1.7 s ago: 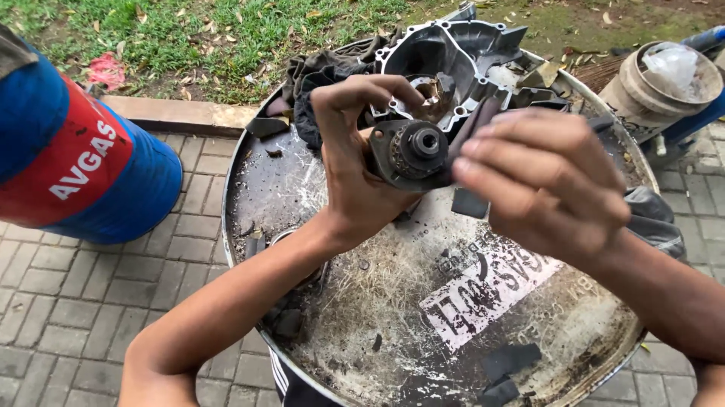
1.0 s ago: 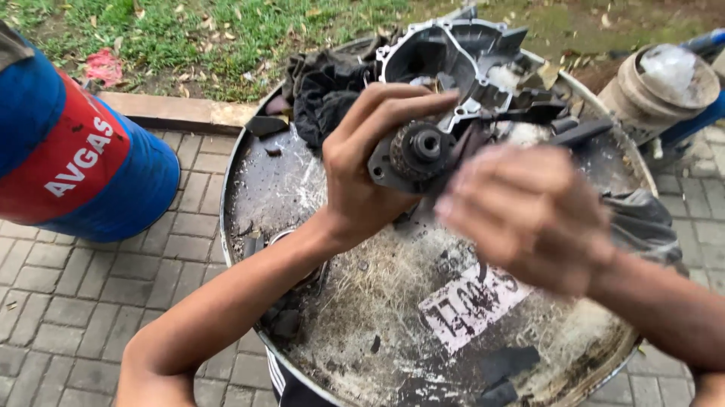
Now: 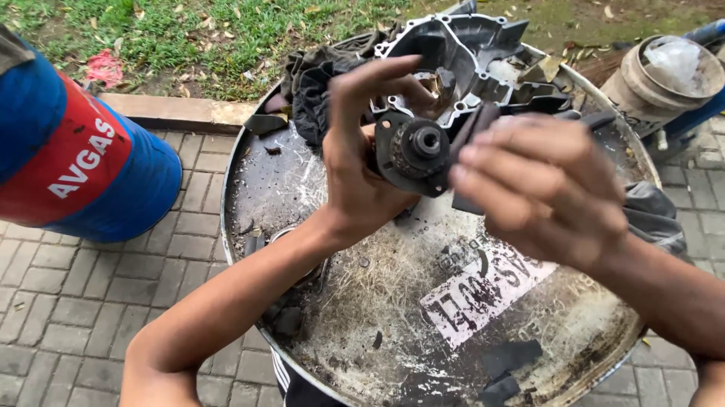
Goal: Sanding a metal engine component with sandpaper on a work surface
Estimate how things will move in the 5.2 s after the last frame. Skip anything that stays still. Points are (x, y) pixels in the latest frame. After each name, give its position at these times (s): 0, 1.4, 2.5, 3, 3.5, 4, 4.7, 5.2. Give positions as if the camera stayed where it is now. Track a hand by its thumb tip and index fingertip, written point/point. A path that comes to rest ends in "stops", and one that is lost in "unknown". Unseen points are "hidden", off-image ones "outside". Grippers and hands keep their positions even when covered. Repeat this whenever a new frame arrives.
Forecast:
dark metal engine shaft with flange: (412, 155) (414, 151) (415, 156) (415, 159) (406, 140) (356, 105) (405, 198) (393, 220)
rolled purple-brown sandpaper: (471, 132) (464, 143) (467, 146) (453, 167) (464, 137) (508, 90) (469, 169) (470, 179)
left hand: (438, 138)/(411, 85) (439, 145)/(402, 108) (450, 150)/(433, 105) (442, 137)/(440, 85) (447, 140)/(444, 103) (423, 105)/(387, 76) (413, 106)/(407, 125) (414, 144)/(394, 157)
right hand: (451, 173)/(456, 183) (447, 195)/(450, 195) (441, 198)/(446, 199) (443, 194)/(450, 200) (445, 180)/(451, 181) (505, 88)/(500, 76) (445, 187)/(464, 184) (455, 212)/(441, 186)

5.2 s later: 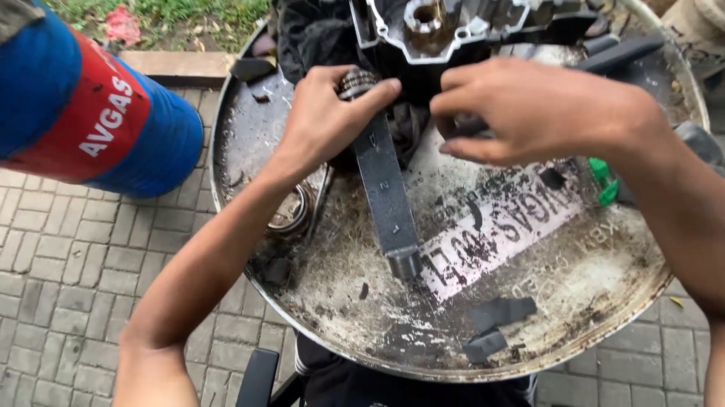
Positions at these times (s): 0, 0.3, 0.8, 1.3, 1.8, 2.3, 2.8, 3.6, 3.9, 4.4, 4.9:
dark metal engine shaft with flange: (379, 172) (385, 180) (398, 200) (397, 173) (409, 111) (405, 103) (387, 125) (389, 126) (396, 130) (397, 128) (395, 136)
rolled purple-brown sandpaper: (467, 124) (470, 126) (486, 91) (480, 86) outside (473, 50) (420, 112) (401, 137) (422, 107) (400, 129) (391, 134)
left hand: (400, 85)/(380, 101) (397, 91)/(376, 101) (373, 162)/(409, 145) (403, 251)/(450, 252) (493, 123)/(444, 128) (460, 101)/(432, 106) (424, 151)/(444, 130) (420, 157)/(438, 123) (430, 155)/(462, 108) (427, 154)/(465, 105) (429, 154)/(436, 133)
right hand: (448, 162)/(435, 134) (443, 155)/(454, 136) (441, 112)/(466, 106) (446, 109)/(463, 106) (483, 14)/outside (492, 30)/(491, 9) (418, 143)/(409, 132) (386, 196)/(386, 167) (402, 172)/(399, 151) (385, 187)/(380, 162) (390, 195)/(381, 169)

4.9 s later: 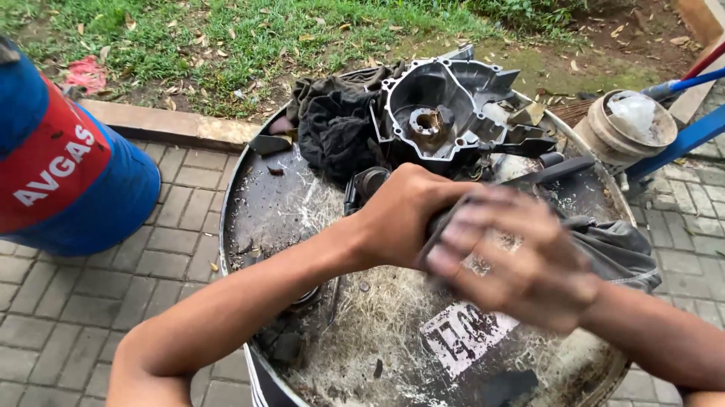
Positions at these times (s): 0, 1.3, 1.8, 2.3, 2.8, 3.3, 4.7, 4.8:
dark metal engine shaft with flange: (431, 224) (432, 215) (431, 216) (429, 210) (427, 205) (427, 209) (433, 222) (432, 223)
rolled purple-brown sandpaper: (444, 226) (451, 235) (467, 207) (482, 196) (470, 201) (472, 200) (468, 226) (475, 209)
left hand: (462, 241)/(466, 225) (452, 239)/(475, 207) (463, 226)/(468, 202) (465, 223)/(455, 210) (463, 219)/(444, 210) (454, 224)/(446, 211) (462, 241)/(472, 219) (467, 237)/(474, 218)
right hand: (440, 277)/(438, 255) (442, 230)/(472, 210) (472, 220)/(457, 212) (471, 202)/(475, 199) (467, 210)/(459, 210) (451, 215)/(458, 202) (450, 231)/(449, 231) (468, 223)/(453, 221)

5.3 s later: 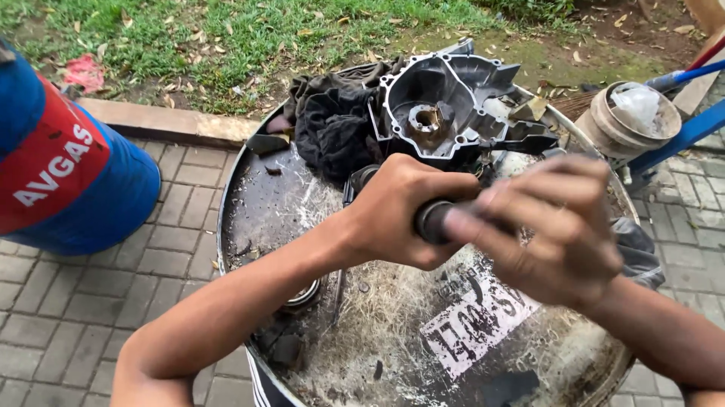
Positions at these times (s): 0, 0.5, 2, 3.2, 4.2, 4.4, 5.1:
dark metal engine shaft with flange: (428, 219) (428, 223) (433, 234) (432, 231) (429, 215) stops
rolled purple-brown sandpaper: (470, 213) (482, 175) (501, 283) (506, 285) (511, 184) (503, 183) (490, 198)
left hand: (468, 234)/(459, 220) (473, 223)/(464, 224) (465, 225)/(460, 226) (469, 214)/(450, 215) (468, 194)/(450, 196) (470, 194)/(449, 198) (470, 201)/(483, 174)
right hand: (467, 234)/(453, 226) (519, 166)/(502, 155) (475, 314)/(458, 257) (482, 316)/(461, 259) (520, 202)/(544, 192) (511, 202)/(550, 188) (502, 213)/(526, 211)

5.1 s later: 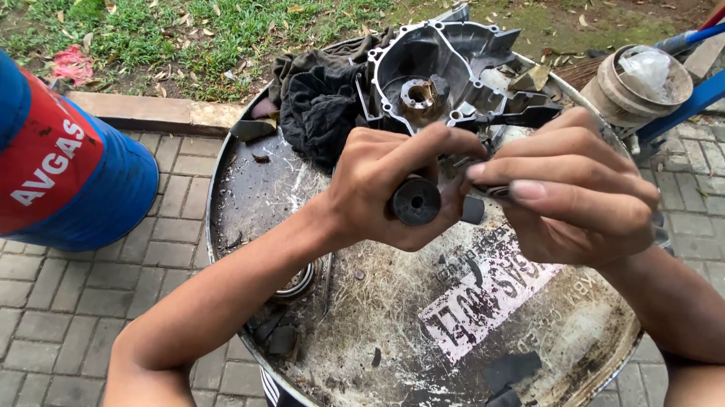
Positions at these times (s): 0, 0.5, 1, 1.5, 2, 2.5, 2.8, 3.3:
dark metal engine shaft with flange: (415, 200) (413, 204) (409, 199) (408, 198) (389, 181) (399, 191) (377, 192) (375, 193)
rolled purple-brown sandpaper: (481, 177) (487, 182) (461, 151) (462, 150) (443, 133) (477, 173) (482, 179) (481, 183)
small dark gray rag: hidden hidden hidden hidden (354, 228) (463, 255) stops
long screwdriver: (330, 267) (330, 267) (330, 267) (394, 259) (459, 251) (526, 242) (537, 217) (535, 216)
left hand: (460, 181)/(473, 151) (463, 189)/(475, 166) (453, 179)/(456, 154) (451, 179)/(459, 154) (431, 162)/(435, 143) (460, 196)/(462, 174) (449, 204)/(460, 179) (452, 208)/(458, 179)
right hand: (494, 193)/(520, 190) (491, 194)/(529, 185) (385, 282)/(371, 289) (364, 287)/(359, 271) (375, 276)/(374, 284) (487, 246)/(461, 257) (531, 210)/(507, 208) (533, 217)/(502, 202)

